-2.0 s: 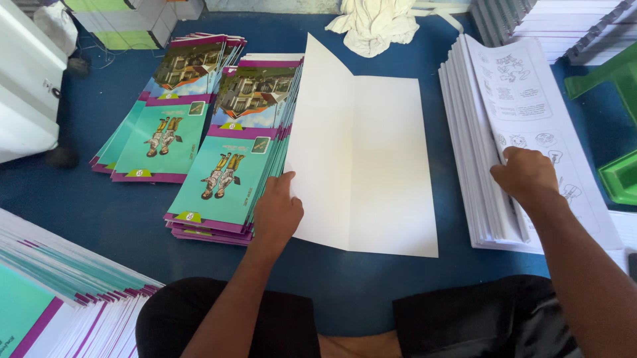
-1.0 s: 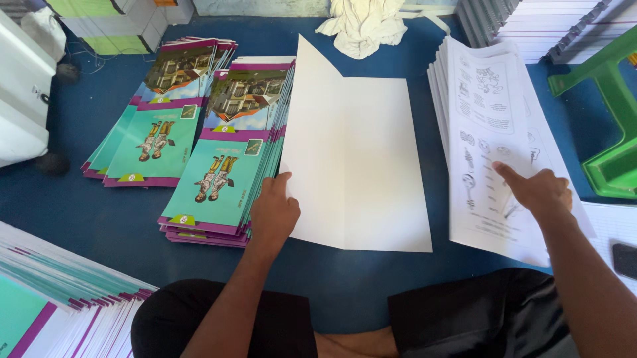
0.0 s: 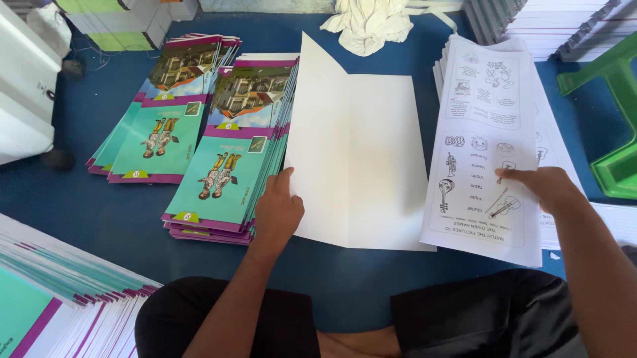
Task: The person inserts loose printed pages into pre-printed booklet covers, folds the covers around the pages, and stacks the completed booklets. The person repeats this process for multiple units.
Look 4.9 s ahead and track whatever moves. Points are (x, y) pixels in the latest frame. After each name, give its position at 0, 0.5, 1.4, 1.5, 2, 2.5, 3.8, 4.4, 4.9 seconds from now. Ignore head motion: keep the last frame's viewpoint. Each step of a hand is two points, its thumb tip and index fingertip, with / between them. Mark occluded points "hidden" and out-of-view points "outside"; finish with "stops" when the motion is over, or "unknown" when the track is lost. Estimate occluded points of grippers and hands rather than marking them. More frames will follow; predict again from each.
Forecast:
teal and purple booklet cover with white inside: (352, 159) (351, 158) (342, 157) (337, 158) (332, 158) (334, 158) (377, 152) (377, 154) (371, 155)
bundle of white printed pages: (486, 147) (471, 143) (396, 150) (390, 149) (380, 150) (379, 150) hidden hidden hidden
left hand: (292, 197)/(289, 170) (293, 197)/(289, 166) (305, 191)/(296, 162) (310, 188)/(308, 168) (322, 187)/(326, 175) (328, 185)/(331, 173) (343, 224)/(348, 208) (340, 205)/(326, 196) (339, 199)/(341, 197)
right hand: (498, 176)/(517, 186) (495, 163)/(496, 159) (421, 166)/(422, 160) (415, 165)/(416, 159) (403, 167)/(405, 159) (402, 170)/(404, 162) (411, 153)/(398, 166) (402, 172)/(399, 176) (394, 173)/(397, 174)

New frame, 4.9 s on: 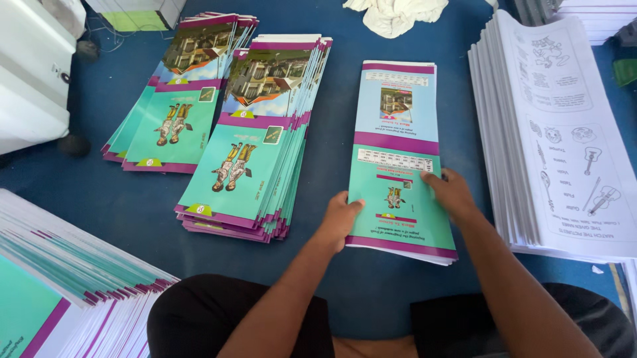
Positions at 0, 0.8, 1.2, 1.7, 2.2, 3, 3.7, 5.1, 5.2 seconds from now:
teal and purple booklet cover with white inside: (398, 153) (402, 154) (404, 131) (402, 117) (418, 125) (418, 136) (408, 107) outside outside
left hand: (363, 200)/(364, 197) (362, 211)/(363, 208) (355, 184)/(353, 170) (353, 110)/(351, 94) (369, 121)/(368, 99) (377, 134)/(373, 112) (358, 106)/(361, 91) outside outside
right hand: (422, 173)/(425, 173) (425, 172)/(426, 162) (431, 161)/(429, 148) (435, 156)/(434, 134) (461, 123)/(471, 84) (457, 135)/(463, 103) (446, 157)/(443, 130) (137, 252)/(128, 223) (114, 268)/(106, 242)

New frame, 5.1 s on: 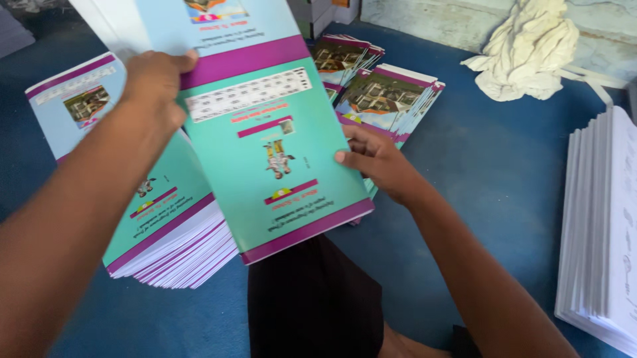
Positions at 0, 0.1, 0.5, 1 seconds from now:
teal and purple booklet cover with white inside: (249, 68) (217, 68) (113, 76) (85, 114)
left hand: (196, 50)/(185, 48) (162, 55)/(149, 52) (53, 66)/(39, 72) (37, 112)/(9, 118)
right hand: (338, 156)/(328, 139) (317, 161)/(307, 146) (251, 168)/(250, 167) (204, 181)/(212, 178)

